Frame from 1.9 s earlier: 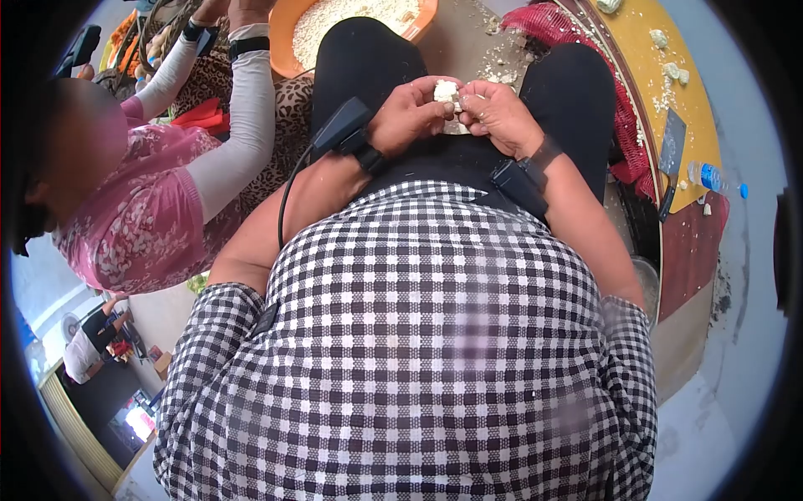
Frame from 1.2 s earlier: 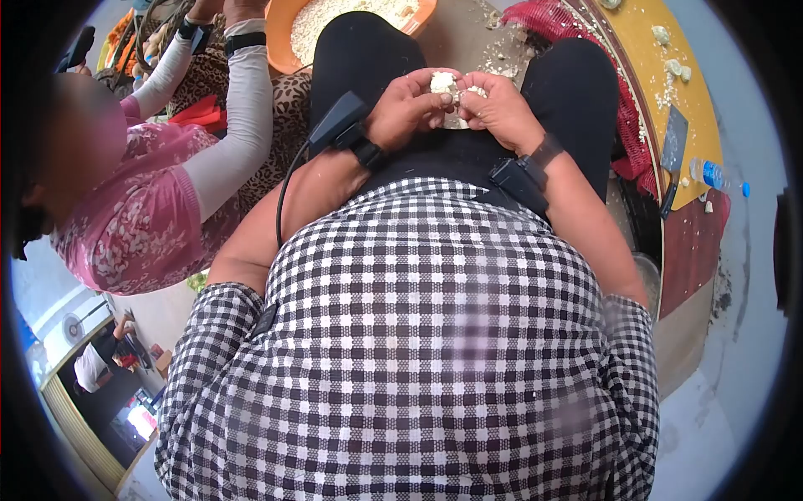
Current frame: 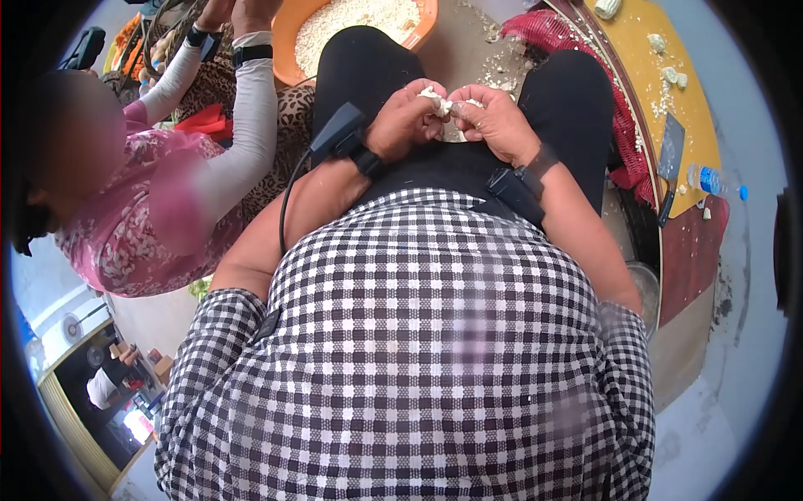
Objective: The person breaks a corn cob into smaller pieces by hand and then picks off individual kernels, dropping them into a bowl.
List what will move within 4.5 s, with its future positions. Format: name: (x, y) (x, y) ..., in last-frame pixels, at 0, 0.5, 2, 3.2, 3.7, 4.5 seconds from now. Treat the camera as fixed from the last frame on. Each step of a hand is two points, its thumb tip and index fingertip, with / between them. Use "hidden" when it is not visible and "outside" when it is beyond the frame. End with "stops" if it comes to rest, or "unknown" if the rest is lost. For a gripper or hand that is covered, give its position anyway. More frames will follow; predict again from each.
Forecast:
white corn cob chunk: (437, 100) (437, 100) (426, 94) stops
left hand: (440, 102)/(444, 94) (445, 103)/(445, 100) (435, 99)/(435, 96) (429, 87)/(425, 84) (435, 85)/(429, 80) (445, 99)/(441, 93)
right hand: (454, 103)/(452, 107) (456, 103)/(454, 104) (450, 104)/(446, 101) (442, 90)/(442, 93) (453, 88)/(449, 88) (455, 95)/(450, 96)

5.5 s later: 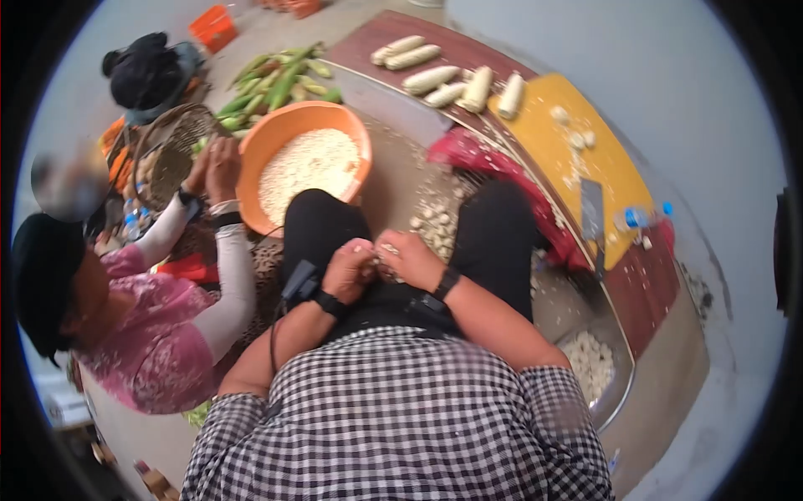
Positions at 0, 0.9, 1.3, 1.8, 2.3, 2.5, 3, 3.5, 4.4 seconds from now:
white corn cob chunk: (368, 254) (391, 255) (390, 254) (377, 257) (377, 287) (377, 282) (389, 261) (390, 262) (380, 256)
small white corn pieces: (390, 249) (477, 276) (584, 354) hidden hidden hidden hidden hidden hidden
left hand: (375, 251)/(369, 248) (389, 251)/(388, 250) (380, 248)/(395, 234) (378, 267)/(388, 241) (377, 303)/(386, 264) (374, 293)/(378, 257) (386, 270)/(397, 251) (386, 266)/(397, 249) (380, 260)/(387, 244)
right hand: (381, 247)/(382, 249) (473, 278)/(465, 280) (591, 346)/(589, 343) (600, 324)/(594, 322) (400, 280)/(395, 266) (393, 282)/(390, 270) (396, 263)/(391, 260) (396, 258)/(392, 265) (389, 257)/(378, 255)

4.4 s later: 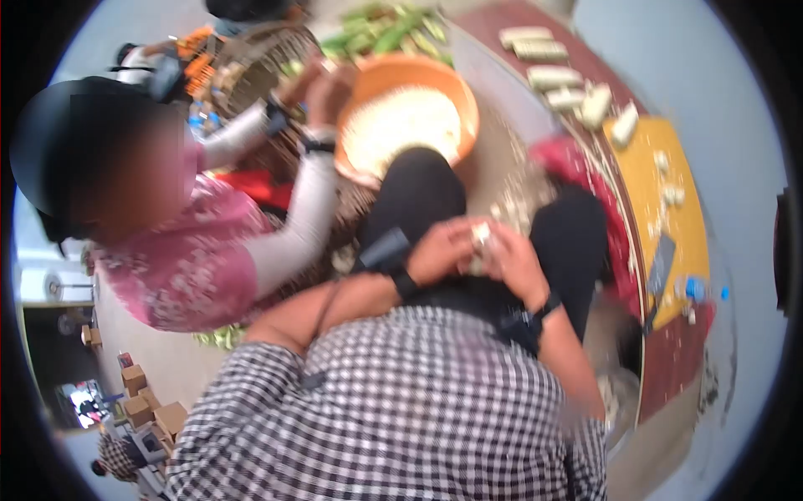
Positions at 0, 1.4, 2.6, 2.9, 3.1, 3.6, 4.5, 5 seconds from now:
white corn cob chunk: (481, 234) (484, 244) (484, 244) (484, 244) (484, 245) (483, 248) (487, 241) (488, 262)
left hand: (480, 238)/(488, 225) (484, 254)/(494, 232) (489, 253)/(499, 234) (487, 255)/(494, 235) (486, 255)/(486, 239) (486, 256)/(483, 241) (481, 239)/(484, 231) (483, 252)/(483, 251)
right hand: (491, 239)/(479, 233) (493, 244)/(482, 243) (498, 238)/(484, 241) (493, 244)/(486, 245) (492, 244)/(488, 249) (493, 248)/(488, 251) (497, 237)/(488, 241) (495, 245)/(491, 254)

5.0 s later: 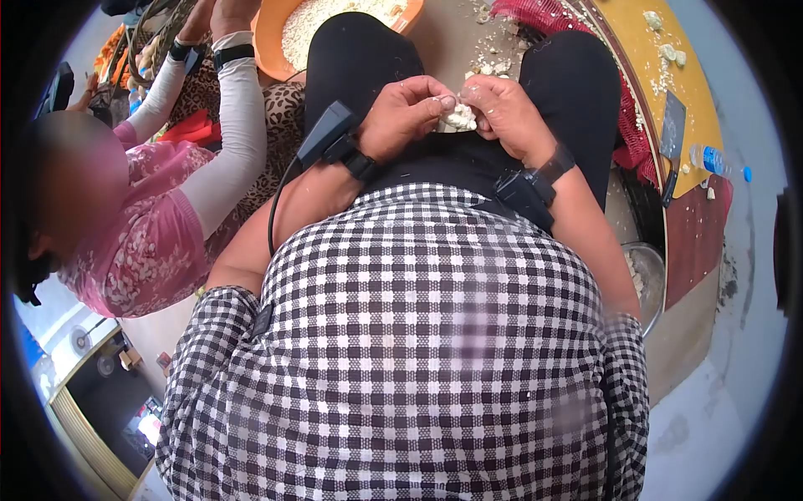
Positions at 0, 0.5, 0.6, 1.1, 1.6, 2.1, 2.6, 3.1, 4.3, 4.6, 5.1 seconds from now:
white corn cob chunk: (459, 113) (448, 81) (447, 81) (448, 82) (448, 83) (443, 80) (447, 87) (444, 86) (420, 92) (426, 96) (427, 97)
left hand: (447, 99)/(448, 100) (433, 82)/(448, 74) (437, 85)/(453, 72) (439, 86)/(454, 78) (440, 83)/(455, 79) (435, 80)/(449, 80) (438, 87)/(449, 83) (435, 85)/(446, 79) (442, 97)/(443, 99) (447, 105)/(446, 105) (449, 103)/(445, 103)
right hand: (463, 90)/(461, 102) (463, 84)/(454, 86) (463, 84)/(455, 87) (465, 86)/(458, 87) (463, 88)/(455, 86) (472, 87)/(470, 77) (464, 77)/(455, 86) (459, 85)/(454, 85) (455, 95)/(453, 95) (456, 103)/(456, 103) (461, 96)/(459, 96)

